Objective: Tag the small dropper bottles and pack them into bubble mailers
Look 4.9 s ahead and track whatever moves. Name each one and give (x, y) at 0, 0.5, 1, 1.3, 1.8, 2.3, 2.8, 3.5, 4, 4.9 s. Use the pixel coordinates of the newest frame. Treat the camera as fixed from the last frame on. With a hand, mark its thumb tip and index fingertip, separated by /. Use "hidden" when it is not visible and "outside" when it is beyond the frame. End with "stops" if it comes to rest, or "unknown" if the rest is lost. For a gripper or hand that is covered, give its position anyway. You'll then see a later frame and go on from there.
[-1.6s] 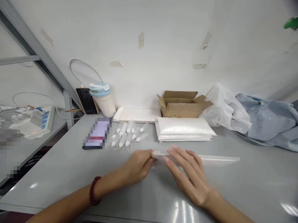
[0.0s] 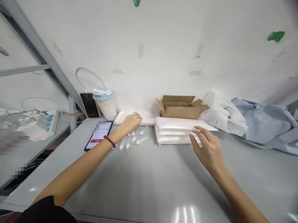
white bubble mailer: (140, 118) (130, 116) (119, 119) (112, 147) (160, 171) (157, 158) (163, 157) (174, 161) (176, 162) (176, 159)
left hand: (137, 120)/(138, 123) (127, 116)/(129, 117) (116, 121)/(120, 122) (109, 149)/(116, 150) (158, 180)/(149, 179) (143, 150)/(140, 156) (148, 154)/(141, 164) (137, 144)/(137, 148) (136, 142)/(135, 145) (140, 145)/(140, 144)
right hand: (192, 135)/(191, 131) (189, 136)/(190, 131) (187, 136)/(189, 131) (181, 141)/(181, 137) (155, 183)/(154, 153) (161, 171)/(155, 151) (162, 169)/(154, 155) (165, 167)/(159, 150) (170, 173)/(157, 154) (170, 165)/(161, 143)

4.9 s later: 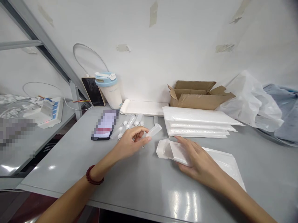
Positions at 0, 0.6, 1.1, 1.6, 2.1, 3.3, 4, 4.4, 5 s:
white bubble mailer: (203, 161) (205, 166) (205, 164) (206, 167) (207, 170) (214, 169) (207, 173) (206, 172) (205, 170)
small clear dropper bottle: (153, 131) (166, 156) hidden hidden hidden hidden hidden hidden hidden
small clear dropper bottle: (144, 127) (144, 127) (148, 136) (163, 153) hidden hidden hidden hidden hidden
small clear dropper bottle: (156, 120) (156, 120) (156, 120) (156, 120) (156, 120) (170, 155) hidden hidden hidden
left hand: (151, 137)/(149, 135) (165, 163)/(171, 163) (144, 141)/(150, 135) (162, 153)/(163, 153) (161, 142)/(162, 143) (161, 152)/(159, 157) (165, 165)/(162, 172) (171, 191)/(173, 194) (169, 162)/(160, 171)
right hand: (183, 160)/(174, 136) (180, 169)/(170, 142) (178, 163)/(174, 136) (181, 164)/(172, 137) (179, 171)/(168, 142) (184, 165)/(171, 143) (180, 176)/(164, 151) (178, 177)/(162, 153) (181, 170)/(172, 144)

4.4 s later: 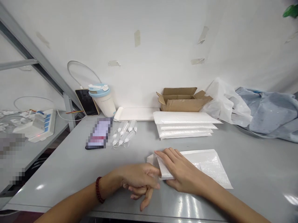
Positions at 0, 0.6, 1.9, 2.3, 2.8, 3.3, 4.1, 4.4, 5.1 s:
white bubble mailer: (192, 167) (183, 164) (179, 153) (197, 165) (199, 154) (195, 152) (192, 147) stops
white bubble mailer: (136, 114) (136, 114) (136, 114) (136, 114) (136, 114) (138, 114) (134, 106) (128, 103) (181, 155)
left hand: (162, 189)/(165, 191) (159, 162)/(152, 172) (158, 173)/(162, 150) (168, 160)/(164, 165) (166, 153)/(167, 152) (122, 118)/(125, 117) (121, 106)/(122, 108) (109, 104)/(110, 107) (148, 167)/(152, 168)
right hand: (170, 176)/(154, 154) (171, 168)/(161, 145) (170, 160)/(161, 152) (183, 147)/(174, 139) (180, 163)/(178, 152) (183, 156)/(172, 151) (177, 159)/(172, 150) (175, 151)/(172, 143) (172, 158)/(164, 155)

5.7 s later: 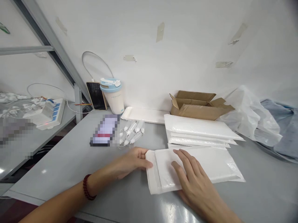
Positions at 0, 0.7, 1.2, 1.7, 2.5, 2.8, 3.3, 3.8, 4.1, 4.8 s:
white bubble mailer: (193, 167) (188, 183) (184, 175) (189, 169) (192, 170) (191, 170) (189, 170) (187, 171) (187, 174) (191, 168)
small clear dropper bottle: (139, 126) (139, 126) (139, 126) (131, 127) (154, 149) hidden hidden hidden hidden hidden
small clear dropper bottle: (131, 128) (131, 128) (131, 128) (131, 128) (131, 128) (133, 134) (144, 136) (150, 151) hidden hidden
small clear dropper bottle: (136, 138) (136, 138) (136, 138) (136, 138) (136, 138) (136, 138) (136, 138) (136, 138) (136, 138) (142, 138)
left hand: (154, 167)/(160, 161) (155, 166)/(148, 170) (152, 152)/(144, 160) (133, 129)/(133, 124) (148, 148)/(152, 151) (136, 134)/(140, 131) (132, 138)/(137, 141) (138, 145)/(143, 152) (150, 164)/(155, 177) (139, 143)/(136, 147)
right hand: (184, 176)/(172, 164) (174, 189)/(162, 161) (179, 178)/(166, 160) (178, 173)/(171, 155) (178, 172)/(173, 153) (178, 172)/(173, 154) (178, 172)/(173, 153) (178, 174)/(170, 156) (178, 177)/(168, 158) (181, 169)/(175, 149)

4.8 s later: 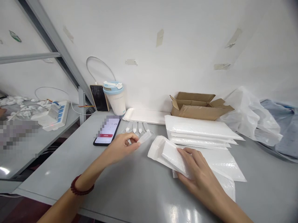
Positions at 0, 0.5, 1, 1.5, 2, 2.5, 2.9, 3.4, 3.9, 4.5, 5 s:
white bubble mailer: (192, 167) (185, 171) (190, 172) (189, 174) (195, 166) (194, 164) (192, 166) (189, 166) (185, 166) (198, 168) (234, 190)
small clear dropper bottle: (144, 138) (153, 158) hidden hidden hidden hidden hidden hidden hidden hidden hidden
left hand: (140, 143)/(138, 147) (153, 159)/(158, 160) (153, 161)/(154, 170) (152, 161)/(150, 173) (150, 147)/(149, 146) (156, 156)/(147, 171) (148, 148)/(141, 166) (153, 153)/(148, 164) (150, 148)/(148, 159) (153, 165)/(163, 153) (155, 168)/(163, 164)
right hand: (182, 168)/(176, 149) (182, 177)/(168, 158) (182, 178)/(169, 158) (181, 178)/(168, 159) (183, 169)/(178, 151) (182, 166)/(170, 152) (180, 169)/(166, 158) (182, 170)/(169, 158) (178, 179)/(164, 165) (179, 178)/(166, 166) (194, 191)/(177, 175)

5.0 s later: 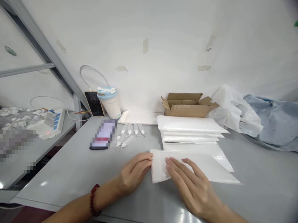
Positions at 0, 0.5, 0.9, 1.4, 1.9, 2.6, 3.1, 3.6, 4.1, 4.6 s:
white bubble mailer: (193, 167) hidden (208, 155) (198, 149) (193, 146) stops
white bubble mailer: (139, 118) (139, 118) (139, 118) (139, 118) (142, 118) (137, 107) (184, 162) (180, 166) (182, 174) (171, 168)
right hand: (181, 181)/(167, 169) (195, 178)/(180, 169) (185, 161)/(184, 168) (178, 163)/(186, 166) (177, 158)/(182, 164) (183, 147)/(183, 135) (178, 173)/(172, 163) (165, 175)/(163, 157) (164, 181)/(160, 157) (166, 175)/(157, 158)

